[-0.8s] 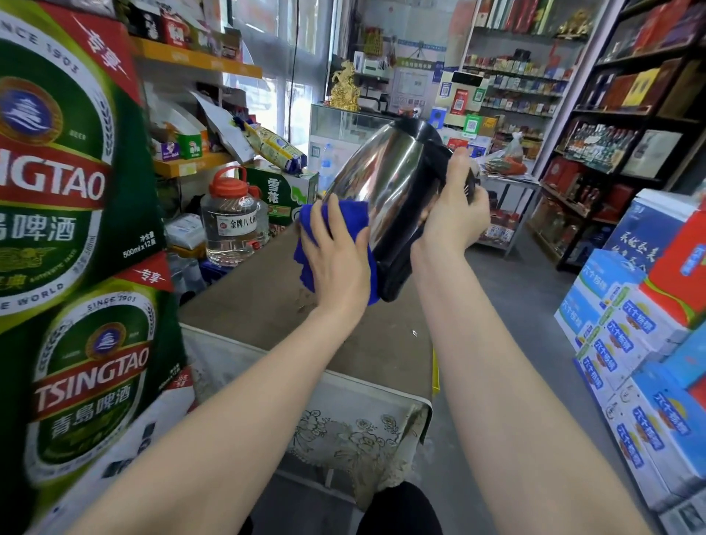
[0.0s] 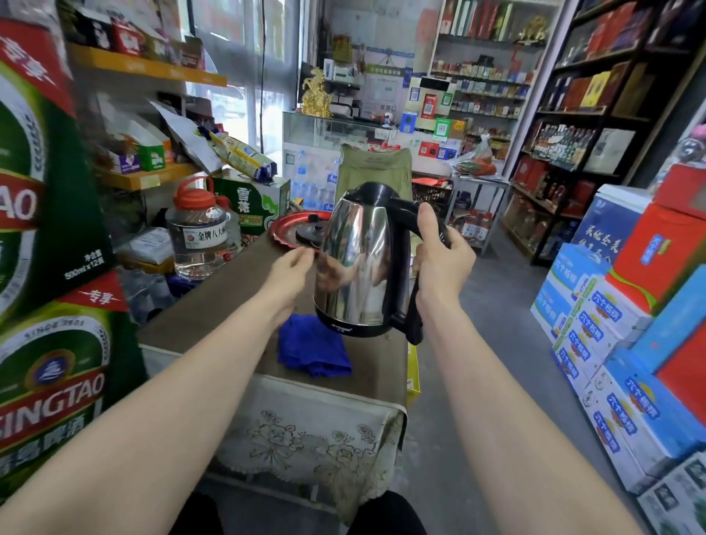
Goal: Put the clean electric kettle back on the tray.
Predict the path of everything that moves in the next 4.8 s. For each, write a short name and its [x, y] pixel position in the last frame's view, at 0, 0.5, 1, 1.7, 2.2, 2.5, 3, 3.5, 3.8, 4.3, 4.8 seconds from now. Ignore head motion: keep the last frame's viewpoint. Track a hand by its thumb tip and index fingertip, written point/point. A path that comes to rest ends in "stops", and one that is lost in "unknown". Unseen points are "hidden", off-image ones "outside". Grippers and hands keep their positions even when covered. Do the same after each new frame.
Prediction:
stainless steel electric kettle: [364, 263] [355, 237] [354, 176] [405, 166] [394, 173] [372, 159] [343, 163] [334, 178] [332, 179] stops
left hand: [311, 252]/[312, 245] [338, 215]/[340, 218] [343, 157]/[342, 163] [391, 158]/[381, 155] [387, 181]/[358, 175] [366, 168]/[338, 163] [344, 170]/[311, 168] [341, 180]/[307, 183] [339, 181]/[305, 185] [342, 182]/[308, 190] [338, 187]/[303, 195]
right hand: [424, 203]/[422, 242] [415, 187]/[418, 215] [403, 136]/[401, 160] [438, 122]/[423, 156] [414, 146]/[412, 156] [390, 133]/[386, 143] [352, 145]/[349, 145] [343, 164]/[337, 167] [341, 164]/[334, 168] [339, 165]/[335, 168] [336, 167]/[333, 171]

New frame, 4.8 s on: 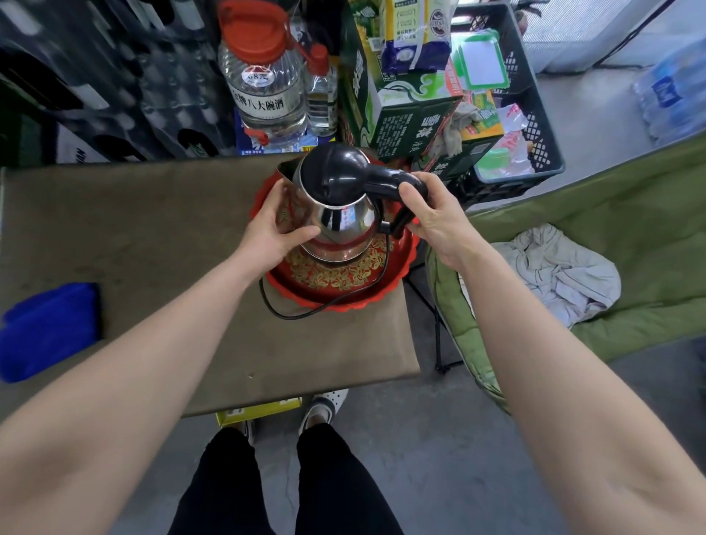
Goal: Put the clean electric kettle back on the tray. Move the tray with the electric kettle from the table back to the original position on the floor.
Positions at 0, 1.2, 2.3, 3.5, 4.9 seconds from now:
stainless steel electric kettle: [338, 204] [325, 204] outside hidden hidden
round red tray: [335, 268] [331, 277] outside outside hidden
left hand: [322, 226]/[285, 178] [261, 288]/[251, 264] outside unknown
right hand: [400, 184]/[398, 183] [403, 237]/[401, 227] outside outside unknown

